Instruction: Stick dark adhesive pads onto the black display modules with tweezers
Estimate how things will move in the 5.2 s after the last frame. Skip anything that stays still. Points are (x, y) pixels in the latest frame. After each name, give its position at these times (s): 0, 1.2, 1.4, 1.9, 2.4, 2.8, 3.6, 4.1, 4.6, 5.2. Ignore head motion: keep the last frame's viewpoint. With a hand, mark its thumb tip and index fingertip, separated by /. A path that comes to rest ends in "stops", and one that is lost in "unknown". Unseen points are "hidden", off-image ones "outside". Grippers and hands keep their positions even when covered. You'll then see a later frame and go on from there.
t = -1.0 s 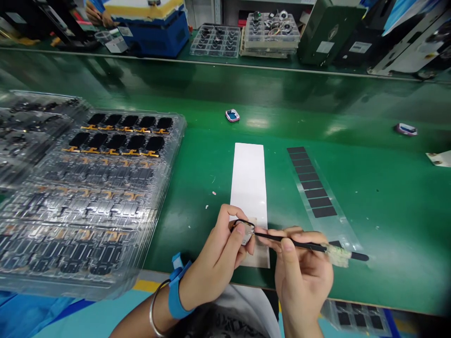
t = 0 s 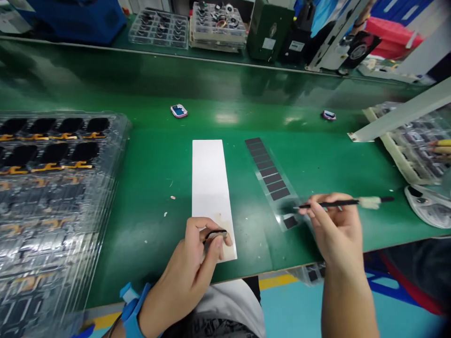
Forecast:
black tweezers with tape wrap: (343, 203) (309, 214) (309, 214) (333, 233) (296, 256) (283, 243) (279, 238) (278, 239) (278, 239) (277, 244)
black display module: (216, 236) hidden hidden (234, 239) (206, 234) (203, 226) stops
clear sheet of dark adhesive pads: (273, 182) (253, 185) (253, 185) (251, 180) stops
dark adhesive pad: (290, 222) (290, 222) (259, 221) (255, 227) (218, 227) hidden hidden hidden hidden hidden
left hand: (215, 239)/(217, 235) (247, 246)/(260, 241) (248, 245)/(262, 236) (241, 238)/(248, 234) (218, 229)/(232, 204) (216, 229)/(225, 195) (213, 226)/(222, 193) (213, 226)/(221, 193) (215, 226)/(223, 195) (213, 223)/(225, 197)
right hand: (310, 205)/(324, 201) (281, 218)/(286, 215) (280, 217)/(286, 215) (296, 229)/(312, 230) (247, 239)/(265, 245) (239, 232)/(253, 234) (238, 228)/(251, 230) (236, 229)/(249, 230) stops

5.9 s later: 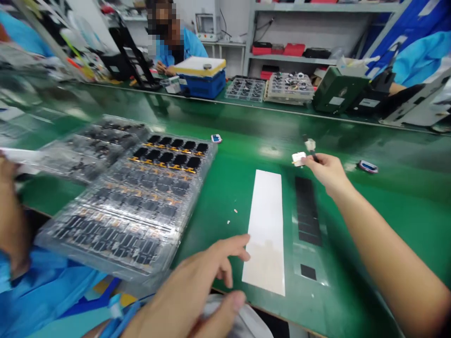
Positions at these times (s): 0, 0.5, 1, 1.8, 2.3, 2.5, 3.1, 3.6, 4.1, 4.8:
black tweezers with tape wrap: (314, 155) (318, 159) (368, 227) (271, 261) (259, 256) (261, 256) (251, 209) (269, 225) (270, 225) (271, 237)
black display module: (299, 159) (303, 156) (282, 155) stops
black display module: (140, 152) (141, 155) (169, 166) (242, 238) (240, 238) (241, 239) (252, 258) (240, 238) stops
left hand: (236, 289)/(248, 238) (142, 152)/(139, 151) (165, 170)/(176, 160) (252, 239)/(251, 239) (248, 240)/(250, 241) (248, 240)/(251, 242) (256, 263)/(258, 259) (241, 237)/(238, 237) (244, 235)/(239, 235) (242, 235)/(240, 234)
right hand: (314, 155)/(304, 169) (305, 161)/(314, 165) (337, 223)/(328, 229) (263, 243)/(256, 242) (269, 240)/(252, 230) (265, 237)/(252, 234) (243, 210)/(246, 215) (247, 227)/(252, 236) (248, 231)/(248, 244) (246, 233)/(248, 244)

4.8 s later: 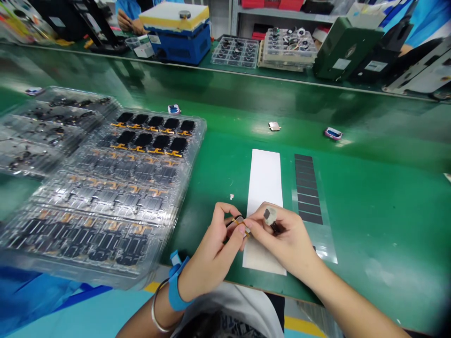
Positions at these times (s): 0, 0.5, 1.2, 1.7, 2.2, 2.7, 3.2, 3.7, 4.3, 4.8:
black tweezers with tape wrap: (274, 223) (269, 223) (261, 260) (276, 216) (274, 215) (274, 212) (272, 215) (304, 194) (325, 226) (342, 256)
black display module: (237, 225) (236, 227) (236, 222) (239, 226) (240, 227) (239, 226) (237, 227) (243, 226) (276, 262) (258, 229)
left hand: (242, 223)/(238, 221) (236, 218)/(235, 221) (236, 213)/(236, 218) (242, 225)/(238, 222) (240, 222)/(237, 225) (239, 221)/(236, 222) (246, 227)/(239, 222) (245, 228)/(241, 227) (267, 259)/(278, 257) (258, 224)/(259, 227)
right hand: (246, 221)/(248, 232) (244, 223)/(253, 233) (259, 235)/(247, 236) (250, 220)/(250, 225) (249, 225)/(251, 233) (247, 223)/(248, 231) (245, 227)/(252, 233) (288, 199)/(272, 213) (295, 223)/(297, 224) (310, 245)/(319, 247)

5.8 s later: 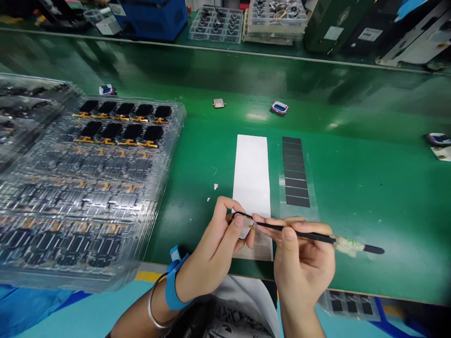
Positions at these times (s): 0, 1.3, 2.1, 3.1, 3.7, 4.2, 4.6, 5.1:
black tweezers with tape wrap: (317, 237) (370, 242) (407, 275) (352, 262) (349, 260) (346, 265) (347, 267) (346, 269)
black display module: (243, 224) hidden (282, 238) (259, 218) (259, 218) (259, 217) (259, 218) (258, 220)
left hand: (241, 214)/(244, 220) (289, 253)/(293, 261) (281, 237)/(297, 229) (262, 225)/(273, 190) (261, 222)/(271, 190) (261, 223)/(272, 191) (261, 225)/(271, 191) (255, 220)/(272, 194)
right hand: (286, 225)/(295, 229) (327, 235)/(331, 234) (340, 255)/(375, 263) (292, 235)/(320, 243) (292, 235)/(318, 242) (290, 237)/(315, 246) (289, 238)/(313, 247) (289, 240)/(313, 251)

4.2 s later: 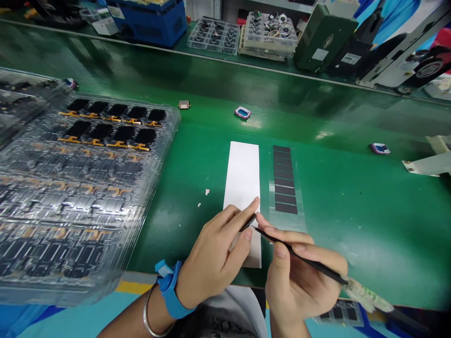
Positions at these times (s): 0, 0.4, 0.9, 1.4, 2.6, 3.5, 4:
black tweezers with tape wrap: (327, 270) (328, 273) (327, 274) (326, 273) hidden (274, 181) (263, 204)
black display module: (247, 223) (248, 224) (246, 227) (246, 225) hidden (205, 109) (205, 109)
black display module: (78, 129) (78, 129) (78, 129) (78, 129) (61, 127) (157, 182) (208, 211)
left hand: (250, 229)/(262, 198) (250, 231)/(261, 198) (244, 227)/(261, 200) (246, 226)/(262, 201) (39, 122)/(49, 116) (114, 229)/(142, 209) (210, 212)/(212, 212)

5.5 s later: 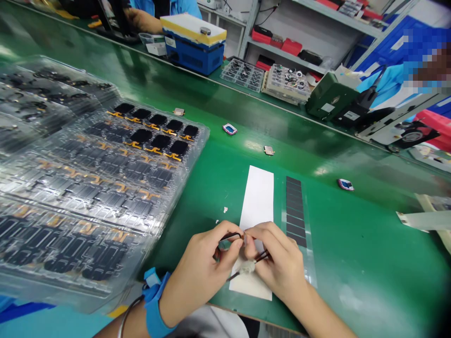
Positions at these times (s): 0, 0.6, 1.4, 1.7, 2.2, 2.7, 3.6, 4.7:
black tweezers with tape wrap: (259, 257) (253, 211) (263, 225) (263, 234) (263, 242) (263, 239) (321, 270) (326, 289)
black display module: (231, 238) (236, 248) (225, 236) (225, 238) (225, 235) (225, 235) hidden (257, 254)
left hand: (240, 241)/(244, 245) (239, 251)/(238, 255) (228, 232)/(226, 237) (227, 236)/(226, 234) (228, 230)/(228, 234) (231, 233)/(228, 234) (260, 299)/(260, 299) (254, 242)/(259, 248)
right hand: (251, 239)/(245, 238) (244, 212)/(239, 213) (238, 229)/(240, 243) (236, 231)/(234, 239) (234, 231)/(233, 240) (240, 229)/(238, 238) (292, 263)/(295, 262) (295, 269)/(310, 277)

